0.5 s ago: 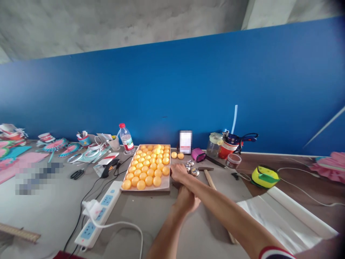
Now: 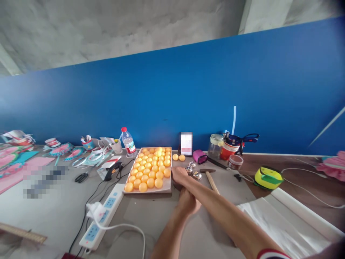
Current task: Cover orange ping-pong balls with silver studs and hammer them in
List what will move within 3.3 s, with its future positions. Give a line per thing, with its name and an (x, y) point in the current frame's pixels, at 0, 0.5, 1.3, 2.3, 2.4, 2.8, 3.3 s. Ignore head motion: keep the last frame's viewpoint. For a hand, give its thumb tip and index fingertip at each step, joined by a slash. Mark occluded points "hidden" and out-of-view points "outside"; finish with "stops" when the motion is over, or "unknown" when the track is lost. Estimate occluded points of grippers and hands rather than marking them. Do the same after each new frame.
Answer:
ping-pong ball with silver studs: hidden (200, 192) (192, 176) (194, 181) (194, 181) (192, 178) (189, 176)
left hand: (202, 194)/(199, 185) (202, 195)/(200, 190) (196, 182)/(192, 173) (195, 186)/(195, 176) (195, 186)/(195, 176) (198, 182)/(193, 174) (194, 179)/(188, 172)
right hand: (174, 173)/(174, 174) (189, 173)/(188, 174) (202, 181)/(202, 182) (200, 184)/(200, 184) (199, 184)/(200, 184) (204, 177)/(203, 179) (203, 181)/(201, 179)

